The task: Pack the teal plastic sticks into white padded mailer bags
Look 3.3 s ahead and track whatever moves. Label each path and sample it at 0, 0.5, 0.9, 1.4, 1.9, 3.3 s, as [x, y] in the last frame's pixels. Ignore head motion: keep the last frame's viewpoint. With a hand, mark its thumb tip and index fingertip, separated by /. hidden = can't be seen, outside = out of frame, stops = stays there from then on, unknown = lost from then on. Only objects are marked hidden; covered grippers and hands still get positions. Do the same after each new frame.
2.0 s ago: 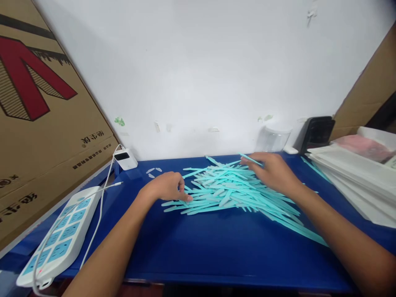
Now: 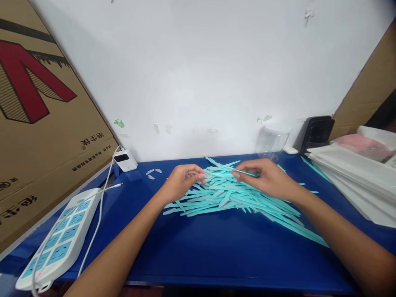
teal plastic stick: [244, 172] [238, 176] [249, 153] [234, 163] [217, 183] hidden
left hand: [207, 175]/[206, 178] [215, 179]/[214, 182] [199, 169]/[203, 165] [194, 158]/[202, 168] [193, 160]/[204, 157] [182, 159]/[182, 154]
right hand: [234, 177]/[235, 181] [229, 179]/[230, 187] [246, 157]/[243, 168] [239, 164]/[231, 166] [223, 185]/[218, 185] [283, 177]/[308, 182]

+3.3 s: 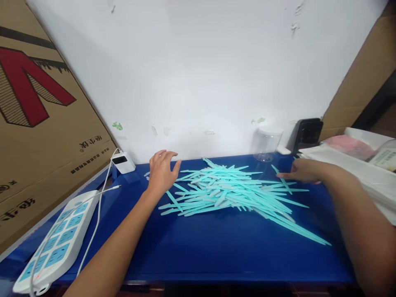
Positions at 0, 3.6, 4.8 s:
small bunch of teal plastic sticks: hidden [313, 140] [231, 160]
small clear plastic caps: [147, 176] hidden [181, 166]
left hand: [180, 160]/[179, 156] [165, 169]/[157, 172] [187, 162]/[186, 168]
right hand: [277, 176]/[299, 181] [307, 146]/[313, 152] [235, 164]/[236, 173]

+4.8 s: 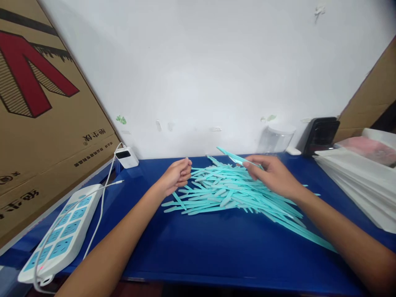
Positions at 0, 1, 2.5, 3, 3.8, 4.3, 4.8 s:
small bunch of teal plastic sticks: [238, 159] [239, 173] [237, 173] [232, 170] [233, 169] [264, 157] [253, 160]
small clear plastic caps: [187, 163] [195, 167] [199, 168] [200, 168] [202, 170] [199, 168] [186, 176]
left hand: [191, 159]/[191, 166] [201, 162]/[196, 171] [204, 163]/[204, 170] [205, 164]/[208, 168] [207, 168]/[207, 174] [202, 165]/[204, 171] [187, 169]/[194, 164]
right hand: [243, 164]/[244, 173] [237, 179]/[232, 179] [238, 179]/[231, 179] [238, 174]/[235, 178] [242, 172]/[234, 168] [262, 158]/[259, 158] [257, 163]/[247, 157]

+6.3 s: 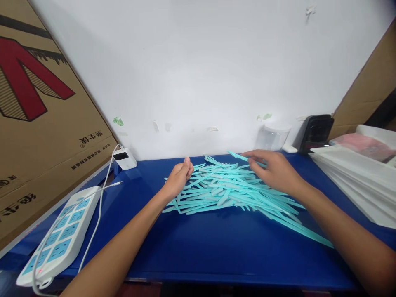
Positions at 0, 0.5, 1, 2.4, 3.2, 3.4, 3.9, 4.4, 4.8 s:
small bunch of teal plastic sticks: [246, 158] [242, 162] [236, 170] [274, 156] [260, 155] [257, 155] [249, 155] [239, 161] [233, 168]
left hand: [193, 156]/[190, 176] [202, 165]/[200, 170] [204, 166]/[202, 170] [199, 162]/[200, 164] [204, 168]/[207, 163] [197, 162]/[202, 165] [204, 179]/[209, 167] [209, 172]/[211, 166] [204, 164]/[214, 167]
right hand: [249, 161]/[240, 156] [245, 164]/[237, 160] [238, 172]/[231, 169] [267, 142]/[255, 148] [253, 155]/[243, 146] [254, 152]/[248, 149] [251, 157]/[249, 164] [244, 161]/[235, 162] [235, 172]/[226, 170]

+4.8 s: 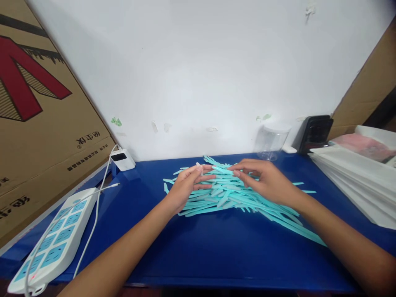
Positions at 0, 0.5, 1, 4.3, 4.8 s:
small bunch of teal plastic sticks: [234, 169] [222, 178] [219, 179] [236, 162] [238, 161]
right hand: [236, 173]/[226, 171] [230, 183]/[220, 178] [227, 184]/[217, 178] [243, 165]/[238, 163] [244, 164]/[239, 162]

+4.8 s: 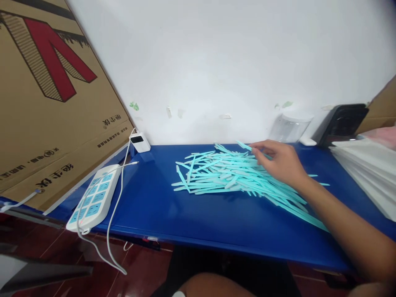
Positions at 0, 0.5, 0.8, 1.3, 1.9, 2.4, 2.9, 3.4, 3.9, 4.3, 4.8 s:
right hand: [253, 151]/[249, 149] [254, 150]/[249, 148] [258, 145]/[253, 145] [259, 145]/[256, 149] [256, 147]/[253, 152] [257, 147]/[254, 152] [256, 148]/[254, 153] [254, 149]/[252, 155] [254, 149]/[252, 155] [254, 148]/[254, 154] [212, 151]/[227, 153]

